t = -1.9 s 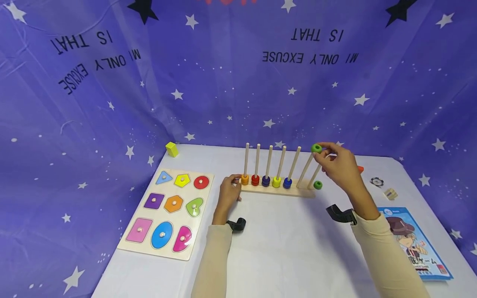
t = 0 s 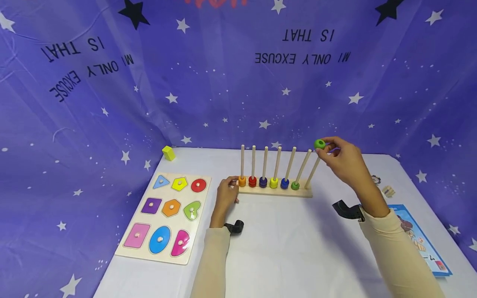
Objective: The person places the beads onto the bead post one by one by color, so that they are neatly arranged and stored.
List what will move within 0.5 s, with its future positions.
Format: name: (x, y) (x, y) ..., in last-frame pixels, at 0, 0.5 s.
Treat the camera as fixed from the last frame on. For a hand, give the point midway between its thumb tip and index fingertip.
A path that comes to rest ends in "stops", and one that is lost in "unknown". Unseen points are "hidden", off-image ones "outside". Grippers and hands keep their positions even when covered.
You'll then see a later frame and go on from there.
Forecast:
green wooden bead: (320, 144) (304, 159)
right hand: (320, 146) (310, 150)

